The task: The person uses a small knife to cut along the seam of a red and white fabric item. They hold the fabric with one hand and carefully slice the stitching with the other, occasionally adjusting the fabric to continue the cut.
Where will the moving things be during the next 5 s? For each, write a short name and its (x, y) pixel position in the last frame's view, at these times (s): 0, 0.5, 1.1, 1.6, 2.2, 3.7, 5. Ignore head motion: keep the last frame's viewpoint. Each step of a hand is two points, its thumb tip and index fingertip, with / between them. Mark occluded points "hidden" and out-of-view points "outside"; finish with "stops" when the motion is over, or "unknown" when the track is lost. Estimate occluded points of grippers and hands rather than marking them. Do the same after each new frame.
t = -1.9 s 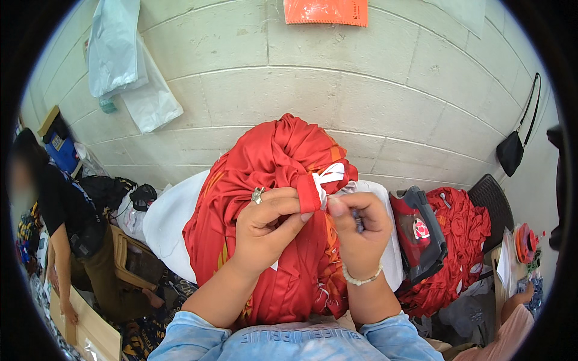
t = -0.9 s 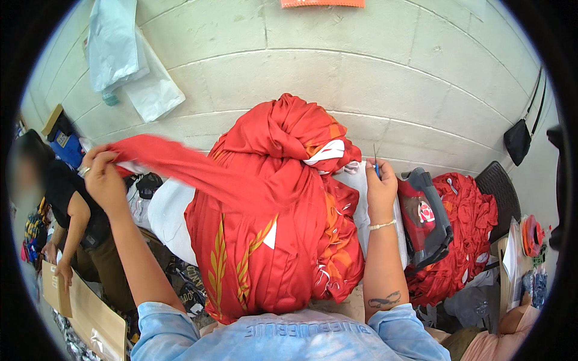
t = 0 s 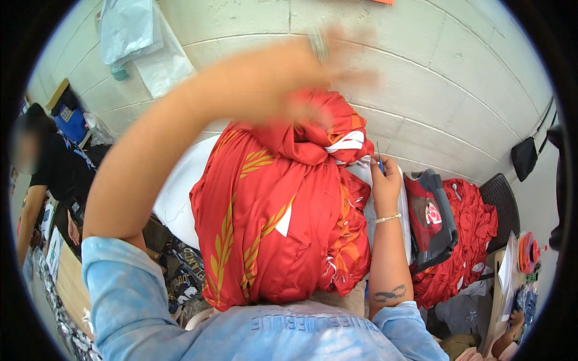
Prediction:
red and white jersey: (275, 194) (278, 188) (267, 172) (264, 200) (244, 187) (299, 220) (297, 187)
blue-handled thread snips: (380, 162) (382, 160) (334, 199) (332, 177) (316, 250) (429, 213) (390, 194)
left hand: (321, 124)/(359, 78) (263, 221)/(243, 217) (300, 29)/(303, 31) (278, 169)/(262, 95) (86, 124)/(89, 107) (299, 207)/(323, 173) (284, 168)/(287, 158)
right hand: (373, 160)/(372, 158) (375, 158)/(372, 159) (301, 200)/(318, 180) (299, 180)/(322, 168) (303, 256)/(313, 246) (403, 210)/(409, 209) (370, 196)/(370, 189)

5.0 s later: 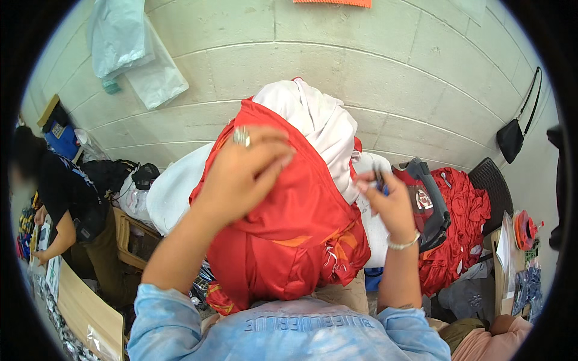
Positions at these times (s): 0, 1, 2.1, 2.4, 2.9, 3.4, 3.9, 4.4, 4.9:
red and white jersey: (294, 180) (270, 200) (269, 203) (268, 200) (272, 191) (268, 195) stops
blue-handled thread snips: (380, 182) hidden (332, 241) (333, 248) (363, 183) (371, 179) (324, 240) (332, 243) (348, 264)
left hand: (280, 163)/(282, 155) (237, 240)/(234, 204) (234, 224)/(213, 187) (199, 216)/(178, 184) (187, 204)/(174, 179) (193, 211)/(197, 193) (261, 232)/(252, 202) (279, 240)/(268, 206) (238, 209)/(217, 176)
right hand: (361, 185)/(361, 179) (312, 273)/(300, 260) (323, 242)/(323, 226) (335, 240)/(329, 229) (351, 177)/(353, 165) (353, 177)/(362, 166) (302, 247)/(308, 234) (305, 250)/(315, 230) (326, 272)/(334, 264)

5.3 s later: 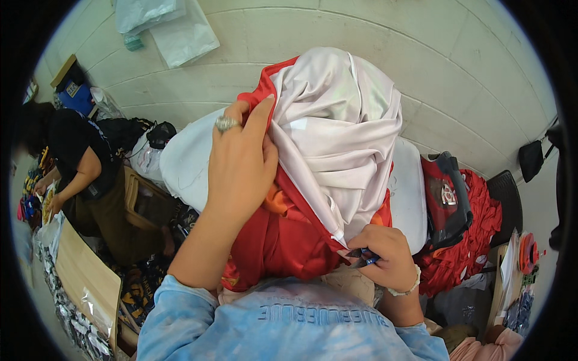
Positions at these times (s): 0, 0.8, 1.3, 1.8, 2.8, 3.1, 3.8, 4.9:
blue-handled thread snips: (364, 257) (368, 231) stops
left hand: (262, 141)/(262, 107) (206, 172)/(214, 157) (312, 205)/(319, 189) (305, 197)/(316, 185) (329, 219)/(314, 157) (328, 219)/(314, 159) (329, 220)/(312, 159) (332, 226)/(318, 167)
right hand: (358, 260)/(352, 247) (339, 229)/(349, 227) (347, 247)/(362, 219) (348, 246)/(366, 224) (349, 243)/(366, 220) (348, 244)/(366, 221) (351, 240)/(359, 224) (348, 240)/(358, 226)

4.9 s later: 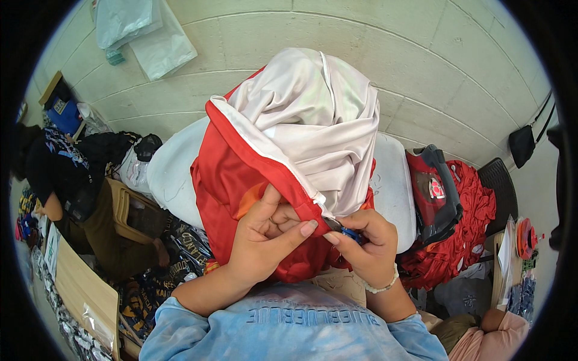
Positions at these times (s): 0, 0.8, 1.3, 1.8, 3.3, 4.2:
blue-handled thread snips: (346, 231) (343, 224) (343, 225) (343, 225) (346, 223) (365, 217)
left hand: (308, 226)/(291, 167) (303, 206)/(297, 162) (306, 210)/(301, 166) (307, 213)/(304, 168) (314, 224)/(311, 177) (304, 205)/(303, 167)
right hand: (328, 239)/(338, 224) (324, 235)/(345, 214) (325, 236)/(346, 216) (327, 235)/(347, 213) (329, 231)/(345, 214) (343, 226)/(358, 200)

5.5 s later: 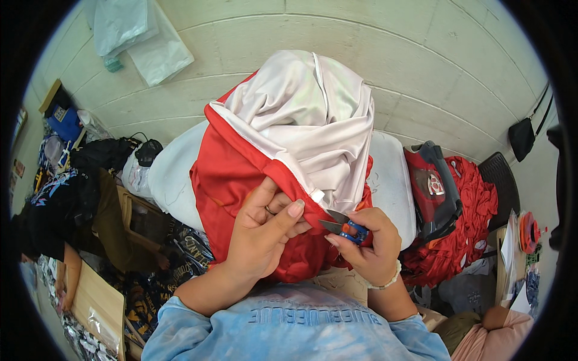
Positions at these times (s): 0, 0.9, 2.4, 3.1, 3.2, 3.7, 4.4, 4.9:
blue-handled thread snips: (346, 228) (347, 226) (345, 231) (347, 234) (349, 236) (364, 229) (337, 233) (334, 237)
left hand: (294, 205)/(292, 166) (300, 209)/(298, 171) (307, 224)/(265, 158) (308, 223)/(263, 157) (303, 218)/(255, 154) (298, 214)/(253, 150) (302, 228)/(253, 156) (300, 229)/(254, 159)
right hand: (329, 238)/(351, 216) (331, 237)/(354, 218) (327, 240)/(347, 224) (329, 240)/(338, 228) (331, 242)/(340, 233) (345, 239)/(357, 222) (323, 247)/(341, 223) (322, 249)/(339, 228)

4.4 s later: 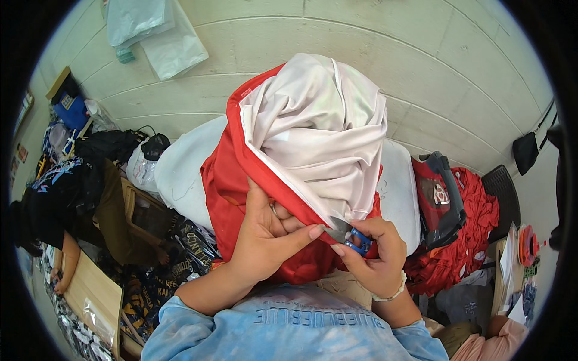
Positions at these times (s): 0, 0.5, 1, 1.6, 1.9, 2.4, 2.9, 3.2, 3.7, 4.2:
left hand: (317, 230)/(271, 156) (315, 231)/(272, 159) (316, 231)/(273, 158) (313, 223)/(259, 157) (316, 225)/(261, 158) (316, 228)/(265, 160) (318, 228)/(264, 161) (317, 224)/(298, 173) (313, 222)/(310, 192) (312, 228)/(309, 197)

